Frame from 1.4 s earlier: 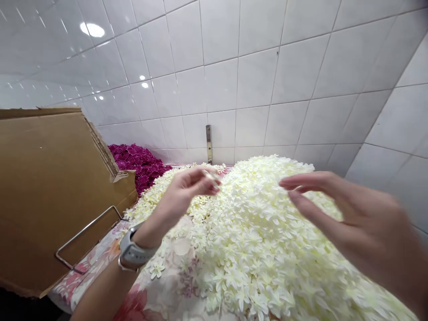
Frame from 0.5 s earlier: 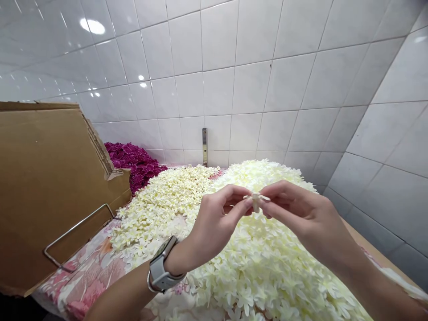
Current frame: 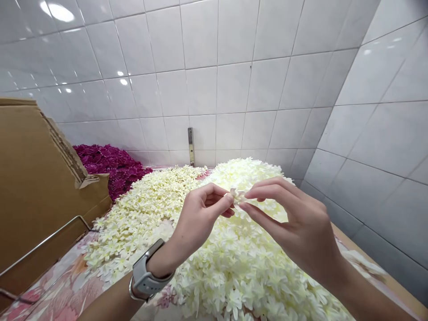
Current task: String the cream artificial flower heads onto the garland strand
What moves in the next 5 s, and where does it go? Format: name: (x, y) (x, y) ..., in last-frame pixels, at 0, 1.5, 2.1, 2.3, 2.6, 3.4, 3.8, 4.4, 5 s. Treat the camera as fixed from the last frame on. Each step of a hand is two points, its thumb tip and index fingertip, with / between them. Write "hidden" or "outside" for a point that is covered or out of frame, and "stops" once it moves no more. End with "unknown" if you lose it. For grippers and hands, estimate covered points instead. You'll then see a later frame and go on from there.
cream artificial flower head: hidden hidden hidden hidden hidden hidden (153, 233) (226, 191) (237, 183)
left hand: (239, 196)/(237, 203) (153, 247)/(139, 203) (164, 264)/(165, 236) (164, 263)/(165, 238) (167, 255)/(164, 230) (140, 234)/(131, 211) (131, 219)/(129, 205) (227, 193)/(227, 186) (237, 184)/(230, 170)
right hand: (245, 202)/(245, 202) (196, 226)/(193, 226) (156, 264)/(160, 255) (156, 262)/(162, 255) (163, 239)/(161, 239) (150, 249)/(155, 244) (154, 238)/(151, 238) (227, 195)/(232, 192) (241, 190)/(236, 176)

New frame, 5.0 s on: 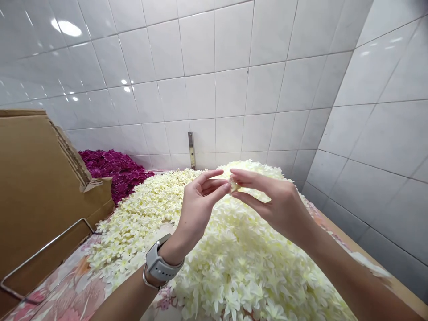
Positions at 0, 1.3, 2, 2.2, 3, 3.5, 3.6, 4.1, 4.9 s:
left hand: (233, 185)/(226, 172) (240, 191)/(237, 193) (240, 194)/(241, 196) (234, 190)/(236, 195) (235, 187)/(233, 193) (237, 189)/(239, 193) (237, 189)/(239, 193) (237, 188)/(239, 195) (233, 189)/(235, 194)
right hand: (236, 192)/(232, 178) (237, 190)/(240, 196) (232, 193)/(238, 198) (237, 187)/(239, 193) (239, 183)/(242, 186) (234, 190)/(238, 196) (235, 188)/(238, 195) (237, 187)/(242, 193) (238, 186)/(240, 183)

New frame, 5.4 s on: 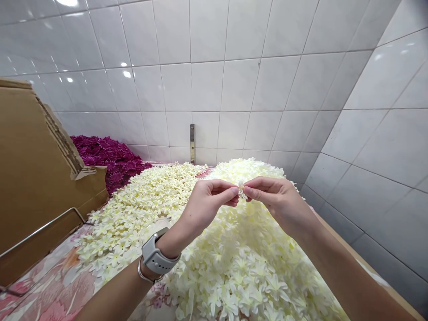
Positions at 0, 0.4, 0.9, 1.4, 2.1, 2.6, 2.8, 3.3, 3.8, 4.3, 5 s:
cream artificial flower head: (241, 189) (233, 186) (241, 188) (238, 189) (243, 189) (235, 187) (239, 188) (238, 187) (238, 191) (237, 188) (242, 187)
left hand: (243, 190)/(244, 197) (231, 187)/(233, 196) (243, 190)/(242, 198) (240, 189)/(243, 197) (246, 190)/(241, 204) (233, 187)/(235, 197) (238, 189)/(238, 201) (236, 188)/(237, 199) (240, 191)/(238, 205) (237, 189)/(236, 201) (246, 189)/(250, 195)
right hand: (242, 192)/(242, 195) (249, 180)/(251, 183) (244, 189)/(244, 195) (240, 190)/(239, 196) (246, 188)/(246, 192) (257, 175)/(257, 174) (239, 192)/(244, 191) (258, 175)/(255, 174) (241, 191)/(242, 198) (241, 192)/(243, 189) (241, 195)/(241, 185)

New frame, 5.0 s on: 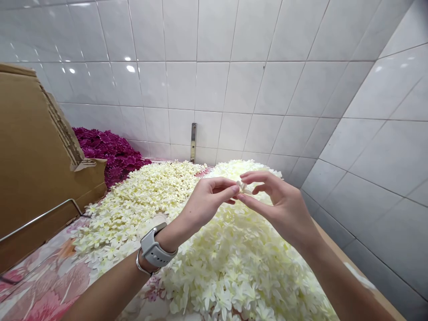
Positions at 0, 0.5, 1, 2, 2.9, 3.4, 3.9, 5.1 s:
cream artificial flower head: (242, 185) (248, 185) (243, 185) (248, 186) (253, 188) (250, 191) (284, 161) hidden
left hand: (246, 188)/(249, 194) (246, 190)/(247, 189) (249, 192)/(244, 187) (251, 194)/(245, 188) (252, 192)/(247, 193) (246, 200)/(241, 211) (230, 182)/(226, 190) unknown
right hand: (241, 194)/(241, 183) (245, 193)/(258, 185) (245, 190)/(247, 185) (247, 191)/(252, 182) (244, 197)/(258, 188) (247, 193)/(256, 186) (279, 167)/(287, 164) unknown

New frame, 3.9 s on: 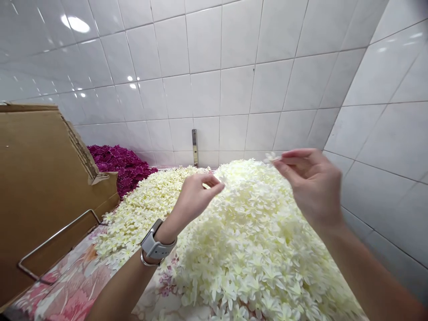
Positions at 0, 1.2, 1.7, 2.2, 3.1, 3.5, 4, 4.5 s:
cream artificial flower head: hidden hidden hidden (213, 168) (243, 188) (247, 191) (239, 185) (234, 182)

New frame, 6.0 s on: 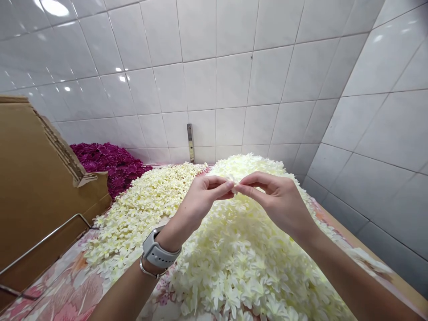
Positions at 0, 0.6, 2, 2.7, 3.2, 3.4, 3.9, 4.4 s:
cream artificial flower head: (234, 188) (236, 187) (236, 183) (237, 186) (241, 181) (238, 183) stops
left hand: (243, 184)/(241, 191) (241, 182)/(239, 191) (240, 181)/(234, 186) (246, 188)/(240, 198) (241, 183)/(240, 190) (239, 182)/(237, 186) (246, 187)/(236, 187) (244, 185)/(242, 191)
right hand: (237, 185)/(237, 194) (237, 187)/(240, 191) (241, 183)/(251, 180) (238, 194)/(240, 190) (248, 176)/(247, 178) (246, 178)/(246, 174) (242, 185)/(253, 185) (240, 186)/(251, 180)

